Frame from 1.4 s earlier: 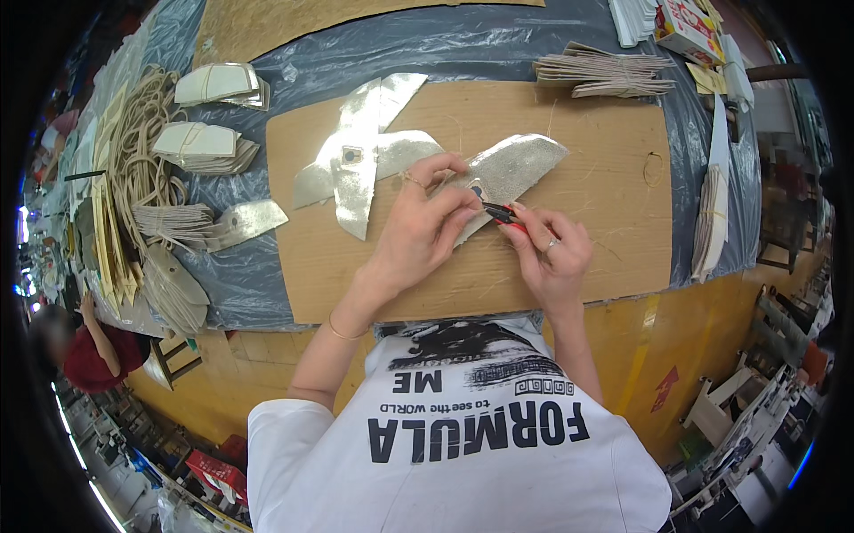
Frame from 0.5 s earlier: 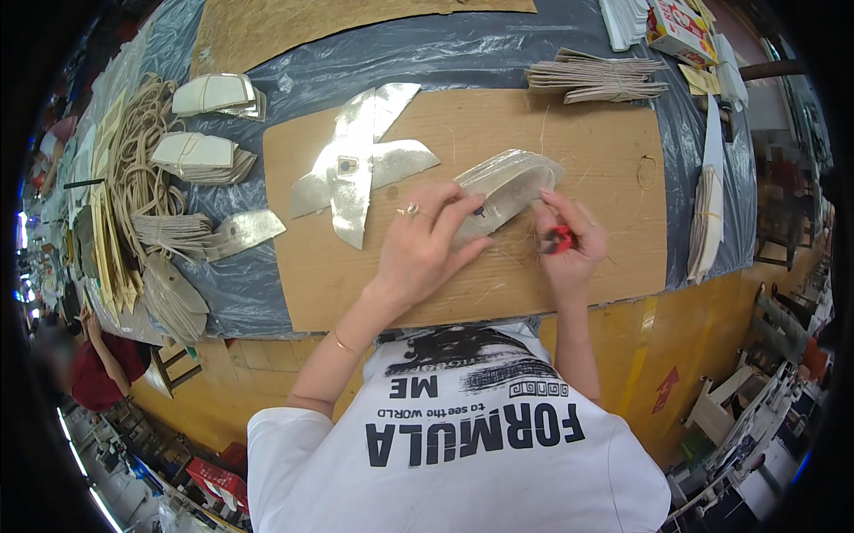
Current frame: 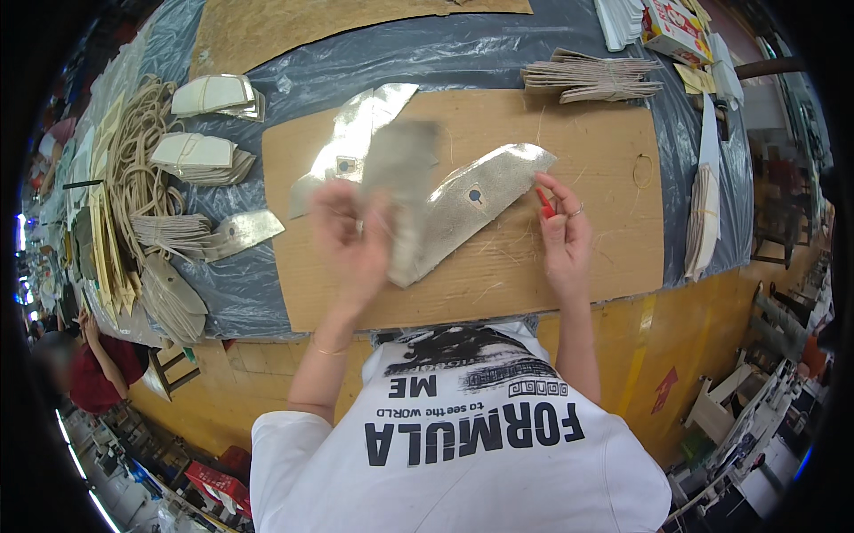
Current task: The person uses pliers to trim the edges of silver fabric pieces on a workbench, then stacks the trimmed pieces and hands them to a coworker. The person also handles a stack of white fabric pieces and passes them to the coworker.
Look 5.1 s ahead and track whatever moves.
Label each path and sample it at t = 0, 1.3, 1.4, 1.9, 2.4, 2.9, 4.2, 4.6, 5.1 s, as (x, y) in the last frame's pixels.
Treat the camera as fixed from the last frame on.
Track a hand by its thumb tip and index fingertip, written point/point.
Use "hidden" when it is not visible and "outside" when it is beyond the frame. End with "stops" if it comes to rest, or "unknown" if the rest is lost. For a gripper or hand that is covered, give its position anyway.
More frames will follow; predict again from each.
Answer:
red-handled thread snips: (546, 205) (500, 220) (499, 219) (547, 218) (494, 217) (539, 232) (493, 220) (553, 215) (521, 246)
silver fabric piece: (398, 193) (352, 168) (352, 168) (352, 168) (352, 168) (352, 168) hidden hidden hidden
silver fabric piece: (475, 196) (475, 195) (473, 196) (467, 191) (447, 176) (362, 121) (358, 132) stops
left hand: (390, 203)/(359, 187) (480, 244)/(469, 195) (477, 242)/(466, 181) (464, 224)/(464, 201) (433, 196)/(432, 186) (347, 166)/(336, 148) (442, 206)/(447, 215) (424, 266)/(418, 227) (433, 285)/(439, 275)
right hand: (539, 212)/(540, 176) (500, 232)/(510, 207) (501, 233)/(510, 207) (535, 223)/(543, 199) (500, 233)/(511, 209) (535, 240)/(546, 220) (501, 231)/(508, 208) (543, 219)/(551, 198) (509, 257)/(509, 227)

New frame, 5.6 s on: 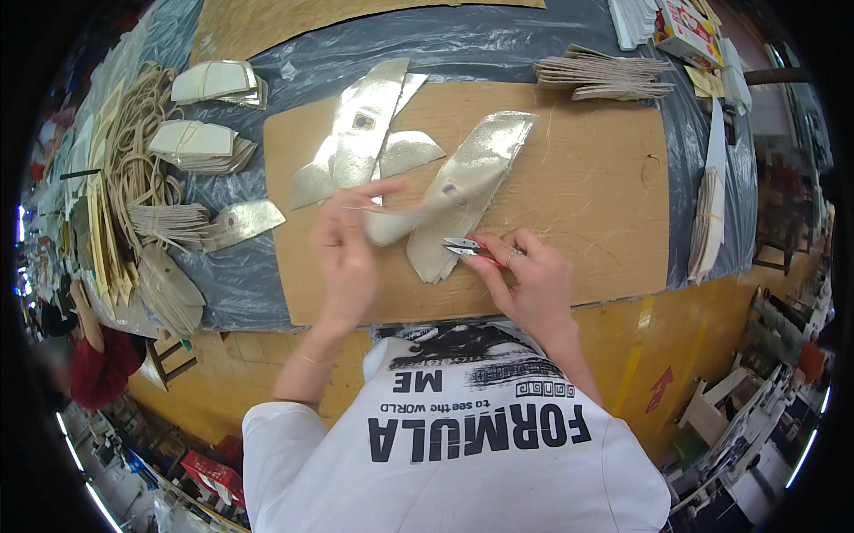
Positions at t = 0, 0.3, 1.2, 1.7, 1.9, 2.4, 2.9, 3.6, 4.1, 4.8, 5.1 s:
red-handled thread snips: (470, 248) (474, 244) (520, 218) (502, 208) (542, 210) (523, 227) (490, 251) (479, 238) (542, 224) (494, 208) (513, 202)
silver fabric piece: (448, 191) (357, 136) (363, 124) (363, 124) (363, 124) (363, 124) (363, 124) (363, 124) hidden hidden hidden
silver fabric piece: hidden (461, 195) (468, 191) (464, 194) (460, 194) (459, 194) (457, 193) (400, 124) (351, 129) stops
left hand: (350, 194)/(386, 191) (219, 193)/(261, 174) (462, 216)/(463, 206) (462, 218)/(450, 200) (464, 251)/(449, 223) (458, 259)/(448, 227) (444, 248)/(444, 229) (351, 183)/(354, 174) (478, 225)/(476, 195) (466, 204)/(462, 197) (454, 195)/(454, 182)
right hand: (477, 262)/(482, 237) (478, 256)/(485, 235) (518, 230)/(527, 200) (504, 222)/(514, 199) (532, 215)/(542, 194) (515, 237)/(525, 210) (496, 262)/(498, 234) (486, 250)/(493, 227) (534, 235)/(537, 207) (500, 220)/(505, 198) (516, 217)/(524, 196)

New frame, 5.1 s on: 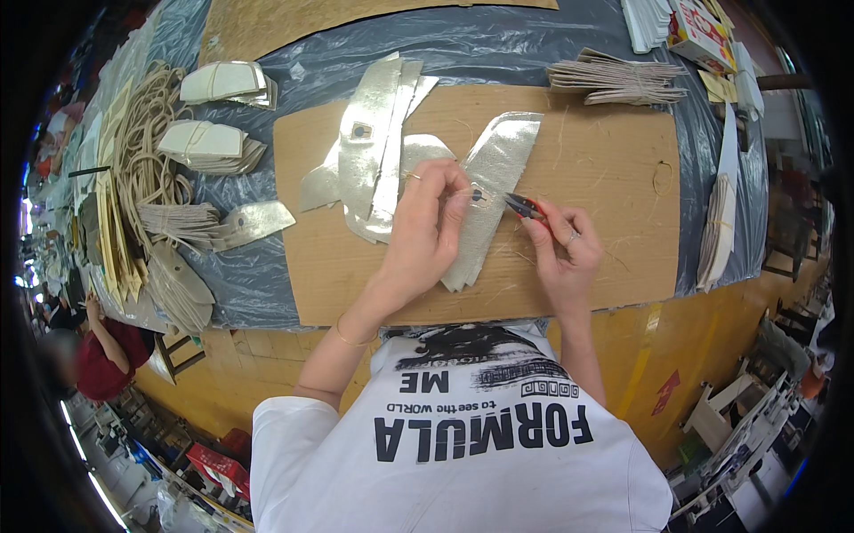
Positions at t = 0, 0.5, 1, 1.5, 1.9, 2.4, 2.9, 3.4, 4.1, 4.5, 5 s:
red-handled thread snips: (524, 207) (512, 204) (532, 213) (508, 205) (545, 208) (533, 234) (489, 235) (514, 239) (532, 220) (560, 220) (508, 217)
silver fabric piece: (479, 196) (480, 195) (495, 177) (487, 184) (477, 193) (471, 192) (461, 187) (336, 121) stops
left hand: (465, 200)/(465, 187) (475, 215)/(486, 185) (492, 202)/(488, 190) (476, 199)/(469, 193) (488, 230)/(467, 196) (466, 243)/(461, 202) (446, 232)/(452, 200) (367, 165)/(354, 131) (470, 215)/(470, 202) (493, 220)/(485, 215) (467, 207)/(462, 202)
right hand: (527, 222)/(535, 201) (517, 219)/(526, 199) (532, 223)/(543, 200) (514, 220)/(523, 197) (536, 213)/(541, 194) (525, 242)/(535, 216) (499, 250)/(506, 226) (511, 249)/(516, 223) (527, 231)/(537, 202) (547, 229)/(564, 200) (513, 231)/(519, 205)

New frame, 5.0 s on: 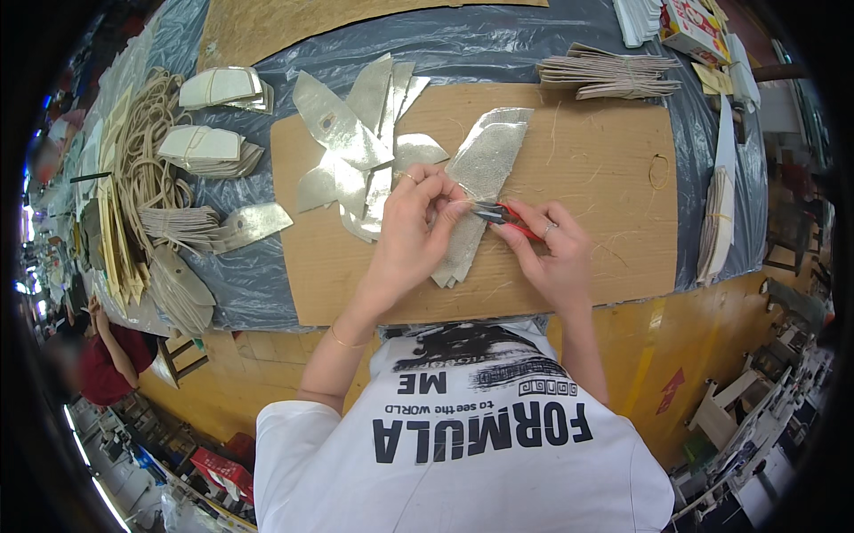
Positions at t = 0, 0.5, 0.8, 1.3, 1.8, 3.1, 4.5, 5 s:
red-handled thread snips: (503, 215) (530, 216) (507, 251) (494, 264) (497, 269) (494, 257) (505, 205) (549, 208)
silver fabric piece: (470, 193) (465, 196) (464, 196) (468, 197) (467, 196) (345, 114) (364, 177) (364, 177)
left hand: (461, 205)/(456, 200) (467, 256)/(459, 225) (450, 290)/(458, 239) (433, 293)/(447, 266) (442, 287)/(450, 267) (364, 178)/(359, 168) (480, 200)/(464, 186) (441, 291)/(457, 251)
right hand: (508, 229)/(513, 202) (522, 223)/(529, 202) (506, 261)/(509, 234) (500, 277)/(500, 248) (496, 281)/(496, 254) (490, 269)/(490, 241) (511, 216)/(517, 192) (543, 215)/(551, 192)

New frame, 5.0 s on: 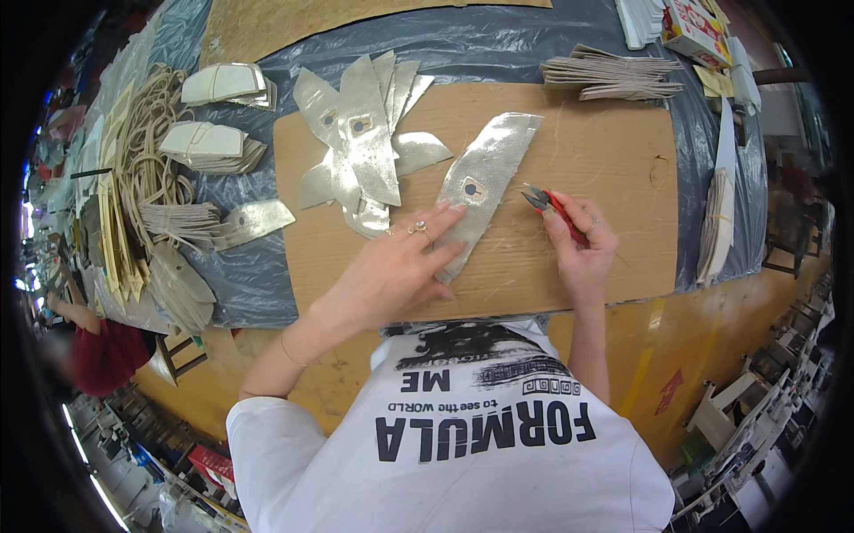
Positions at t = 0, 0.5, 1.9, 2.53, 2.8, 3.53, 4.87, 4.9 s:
red-handled thread snips: (551, 208) (549, 224) (561, 206) (503, 215) (493, 213) (509, 236) (523, 229) (532, 226)
silver fabric piece: (471, 189) (472, 187) (354, 111) stops
silver fabric piece: hidden hidden (468, 193) (467, 194) (469, 194) (464, 193) (343, 96) (343, 96)
left hand: (443, 289)/(460, 250) (442, 276)/(457, 240) (464, 240)/(455, 202) (464, 217)/(460, 208) (478, 232)/(462, 215) (455, 239)/(458, 208) (422, 192)/(421, 151) (447, 207)/(450, 166)
right hand: (545, 215)/(553, 191) (542, 232)/(548, 206) (550, 213)/(563, 188) (503, 229)/(511, 204) (501, 225)/(507, 204) (514, 248)/(518, 220) (512, 238)/(521, 212) (521, 235)/(531, 208)

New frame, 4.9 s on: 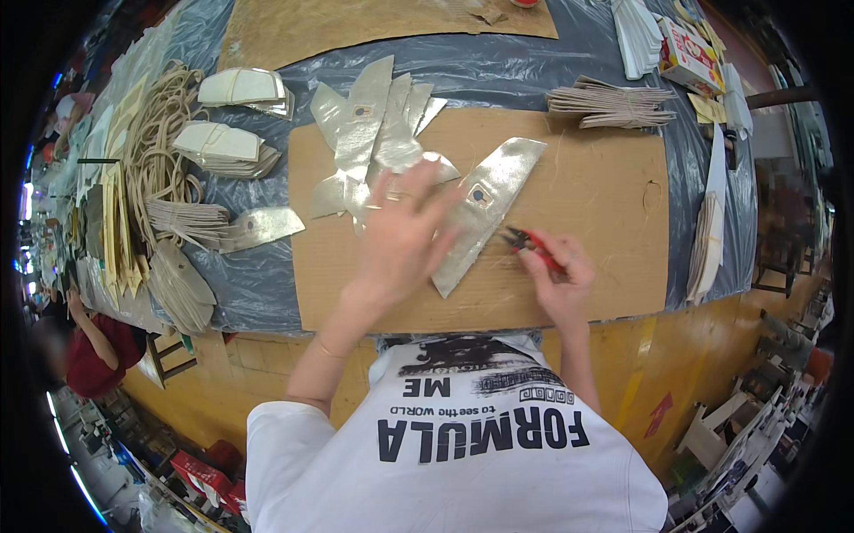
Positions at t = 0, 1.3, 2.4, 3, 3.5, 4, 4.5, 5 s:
red-handled thread snips: (531, 245) (523, 217) (550, 228) (509, 237) (526, 231) (557, 223) (557, 252) (520, 290)
silver fabric piece: (478, 195) (476, 198) (382, 140) stops
silver fabric piece: hidden hidden (472, 213) (477, 213) (474, 216) (473, 216) (484, 227) (480, 228)
left hand: (453, 223)/(459, 185) (464, 230)/(455, 227) (413, 205)/(388, 164) (470, 236)/(470, 226) (443, 235)/(445, 236) (464, 306)/(473, 271) (436, 296)/(441, 275) (436, 283)/(433, 270)
right hand: (521, 253)/(531, 228) (525, 227)/(530, 207) (540, 236)/(551, 212) (507, 246)/(512, 222) (523, 240)/(528, 221) (551, 229)/(561, 207) (544, 262)/(556, 233) (512, 301)/(521, 265)

